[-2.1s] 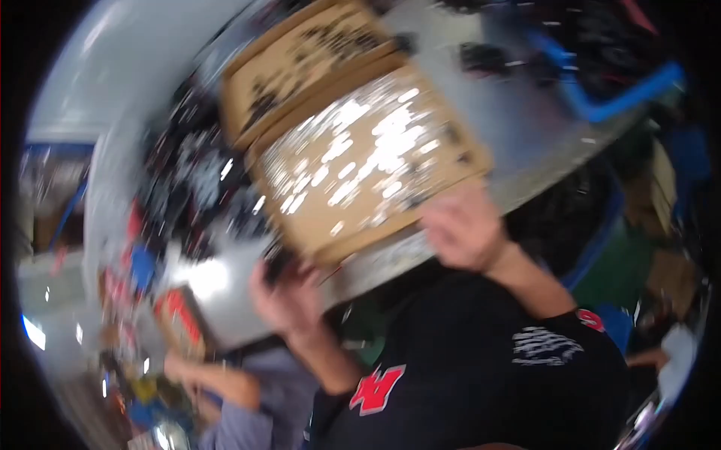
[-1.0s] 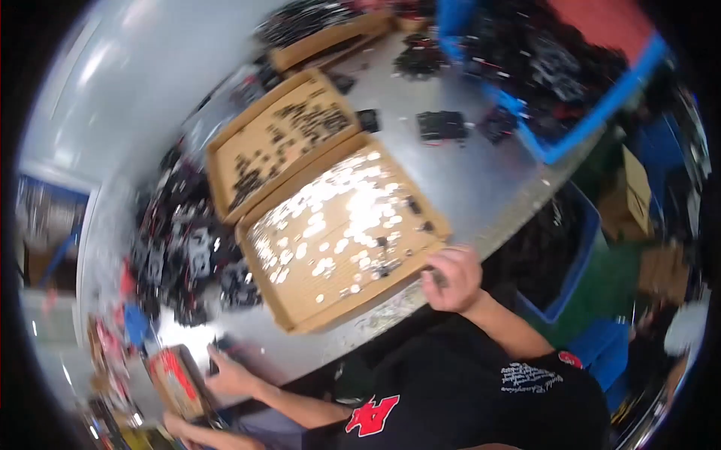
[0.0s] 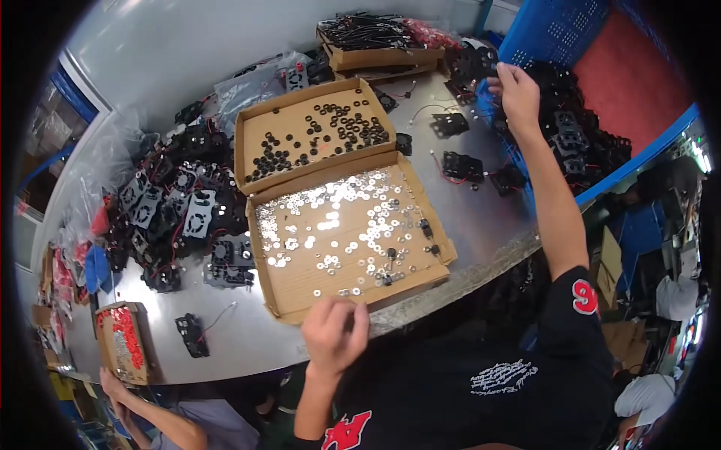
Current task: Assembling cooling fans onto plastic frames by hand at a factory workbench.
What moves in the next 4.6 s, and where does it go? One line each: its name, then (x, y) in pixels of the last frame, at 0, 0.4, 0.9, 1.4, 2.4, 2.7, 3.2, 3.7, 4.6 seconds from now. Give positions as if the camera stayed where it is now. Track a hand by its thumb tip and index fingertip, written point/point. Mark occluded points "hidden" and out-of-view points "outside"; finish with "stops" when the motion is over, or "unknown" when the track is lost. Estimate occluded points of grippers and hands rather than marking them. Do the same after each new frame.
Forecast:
black fan assembly with red wire: (473, 63) (404, 196) (376, 240) (366, 272) (340, 301) (351, 298) (346, 314) (312, 305) (327, 318)
screw with black knob: hidden hidden hidden hidden hidden (407, 217) (381, 227) (346, 242) (375, 304)
left hand: (360, 304)/(356, 311) (377, 261)/(372, 242) (358, 268)/(329, 249) (378, 291)/(335, 242) (356, 302)/(337, 282) (359, 299)/(343, 279) (361, 308)/(346, 291) (330, 293)/(324, 280) (347, 313)/(345, 297)
right hand: (501, 61)/(494, 65) (452, 204)/(451, 194) (417, 236)/(409, 230) (397, 266)/(391, 247) (431, 226)/(432, 220) (413, 212)/(408, 204) (331, 133)/(334, 125) (344, 241)/(334, 233) (390, 312)/(385, 294)

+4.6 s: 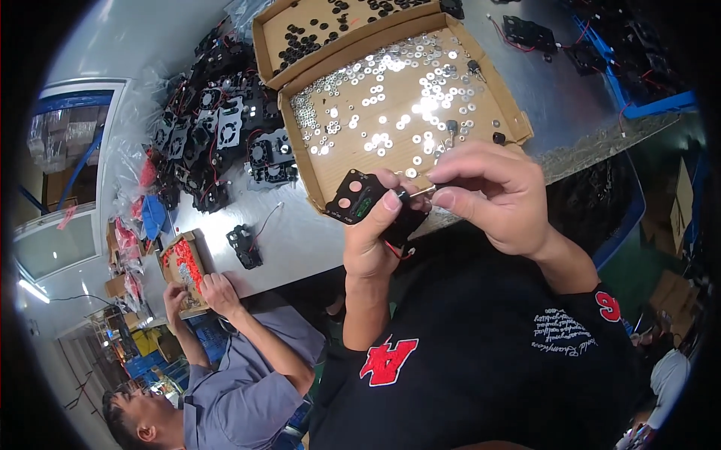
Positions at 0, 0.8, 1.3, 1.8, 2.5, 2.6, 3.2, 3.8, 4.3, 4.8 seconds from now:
black fan assembly with red wire: (374, 207) (395, 201) (405, 207) (410, 204) (416, 186) (417, 183) (418, 193) (410, 213) (413, 199) (436, 184)
black plastic washer: hidden hidden hidden hidden hidden hidden hidden (388, 2) (380, 28) (445, 181)
left hand: (394, 201)/(393, 181) (355, 184)/(413, 173) (359, 201)/(418, 166) (430, 210)/(415, 166) (432, 208)/(393, 143) (432, 206)/(391, 144) (419, 207)/(402, 163) (432, 215)/(396, 181) (423, 206)/(392, 172) (434, 203)/(413, 163)
right hand: (445, 200)/(438, 175) (431, 202)/(420, 173) (431, 207)/(420, 180) (429, 208)/(428, 186) (445, 179)/(434, 167) (443, 176)/(433, 164) (436, 190)/(437, 185) (389, 4)/outside (391, 28)/(378, 19) (461, 179)/(450, 173)

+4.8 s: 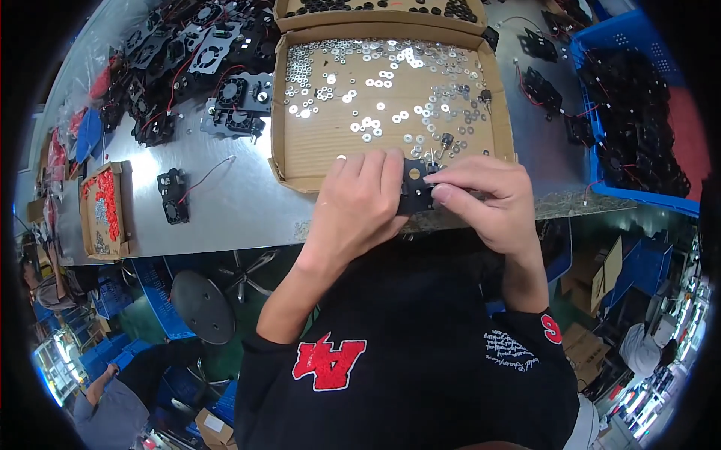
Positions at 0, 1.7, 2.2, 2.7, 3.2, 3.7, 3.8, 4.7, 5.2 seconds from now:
black fan assembly with red wire: (410, 188) (348, 188) (353, 182) (348, 190) (367, 195) (386, 182) (394, 182) (397, 183) (365, 188)
screw with black knob: hidden (359, 199) (354, 192) (353, 198) (374, 193) (393, 187) (401, 188) (404, 187) (372, 194)
black plastic washer: (429, 189) hidden (353, 193) (354, 199) (375, 205) (393, 189) (401, 188) (404, 188) (372, 195)
silver metal washer: hidden hidden hidden hidden (411, 62) (410, 153) (407, 180) (404, 187) (372, 194)
left hand: (399, 206)/(398, 160) (389, 207)/(377, 140) (363, 192)/(369, 134) (350, 197)/(350, 146) (364, 214)/(359, 163) (376, 204)/(369, 162) (380, 203)/(377, 162) (382, 204)/(378, 163) (359, 203)/(348, 159)
right hand: (446, 192)/(438, 182) (422, 225)/(404, 182) (400, 201)/(389, 179) (390, 193)/(385, 178) (417, 63)/(424, 58) (420, 158)/(412, 148) (418, 185)/(410, 175) (428, 184)/(423, 162) (376, 89)/(377, 83)

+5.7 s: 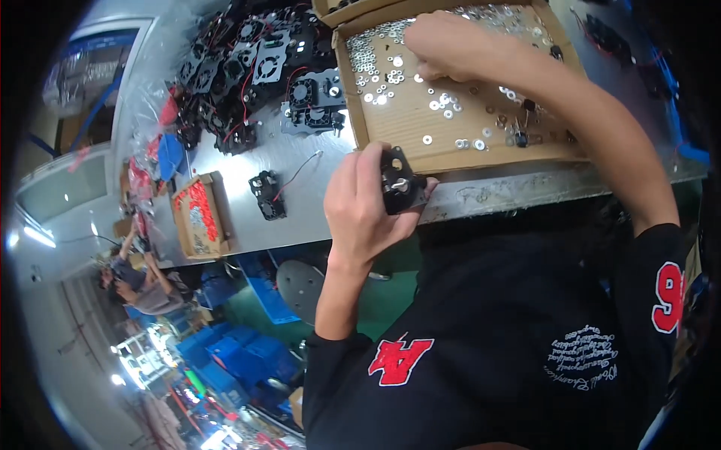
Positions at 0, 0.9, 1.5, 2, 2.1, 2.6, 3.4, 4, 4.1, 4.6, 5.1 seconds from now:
black fan assembly with red wire: (397, 182) (442, 176) (471, 173) (480, 167) (487, 166) (505, 180) (490, 210) (484, 199) (487, 194) (499, 167) (502, 157)
screw with black knob: (399, 184) (448, 185) hidden hidden hidden hidden hidden hidden hidden hidden hidden
black plastic washer: (401, 186) (450, 185) hidden hidden hidden hidden hidden hidden hidden hidden hidden
silver metal washer: (401, 184) (451, 184) hidden hidden hidden hidden hidden hidden hidden hidden hidden
small silver nut: hidden (499, 181) (480, 186) hidden hidden hidden hidden hidden hidden hidden hidden
left hand: (430, 181)/(387, 146) (450, 178)/(444, 129) (455, 186)/(462, 137) (471, 164)/(459, 162) (474, 169)/(462, 163) (480, 179)/(471, 156) (465, 196)/(452, 183) (460, 216)/(454, 199) (464, 215)/(460, 189) (475, 174)/(470, 166) (477, 156)/(469, 152)
right hand: (435, 63)/(443, 58) (517, 192)/(508, 175) (493, 192)/(487, 174) (494, 181)/(498, 169) (495, 181)/(499, 166) (513, 173)/(509, 158) (495, 200)/(490, 188) (492, 221)/(479, 211) (500, 215)/(485, 204) (524, 183)/(511, 167) (523, 169)/(506, 155)

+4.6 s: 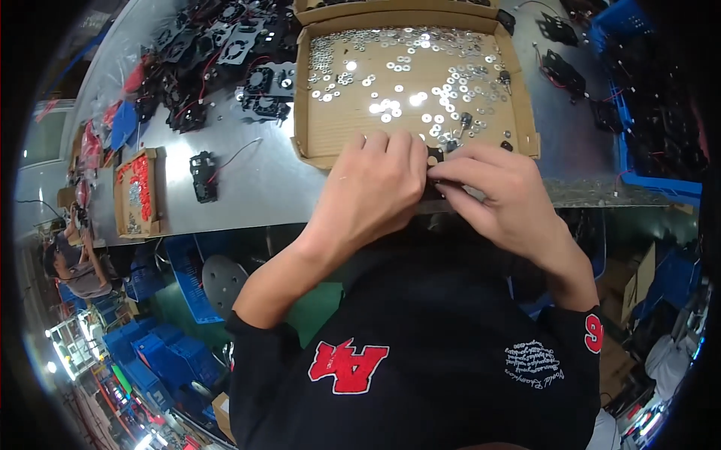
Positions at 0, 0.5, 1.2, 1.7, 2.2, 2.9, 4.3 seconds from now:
black fan assembly with red wire: (431, 171) (435, 163) (438, 167) (435, 167) (436, 174) (438, 176) (417, 136)
left hand: (406, 176)/(403, 166) (412, 159)/(404, 155) (416, 162)/(408, 156) (414, 170)/(408, 154) (414, 194)/(415, 154) (417, 169)/(409, 154) (409, 150)/(405, 112)
right hand: (454, 186)/(442, 169) (455, 173)/(439, 158) (463, 180)/(452, 171) (461, 185)/(444, 170) (464, 193)/(442, 179) (454, 179)/(446, 166) (446, 144)/(448, 129)

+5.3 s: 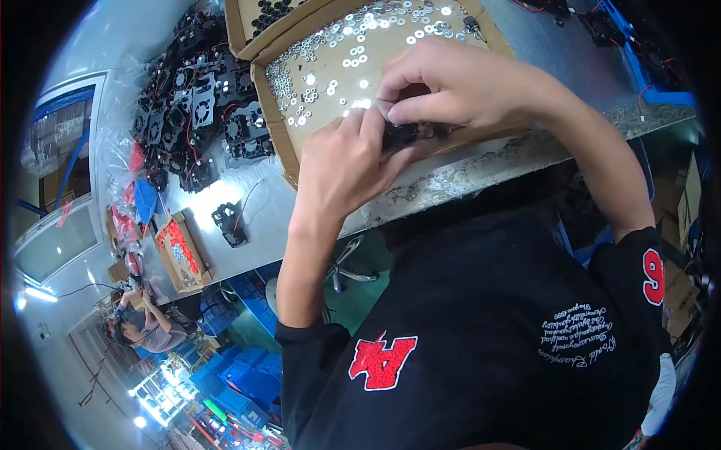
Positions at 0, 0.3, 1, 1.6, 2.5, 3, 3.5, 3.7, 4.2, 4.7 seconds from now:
black fan assembly with red wire: (395, 133) (372, 113) (359, 98) (377, 98) (380, 96) stops
small silver nut: hidden hidden hidden (396, 83) (387, 98) (386, 88) (387, 98) (388, 98) hidden hidden
left hand: (413, 146)/(379, 120) (396, 122)/(359, 100) (378, 104)/(345, 81) (390, 110)/(352, 85) (397, 113)/(357, 86) (398, 114)/(359, 86) unknown
right hand: (404, 118)/(401, 111) (385, 102)/(378, 90) (376, 87)/(367, 80) (400, 76)/(401, 76) (400, 90)/(389, 85) (400, 82)/(386, 78) (401, 93)/(387, 87) (402, 92)/(387, 88) (412, 100)/(385, 94) (402, 90)/(383, 86)

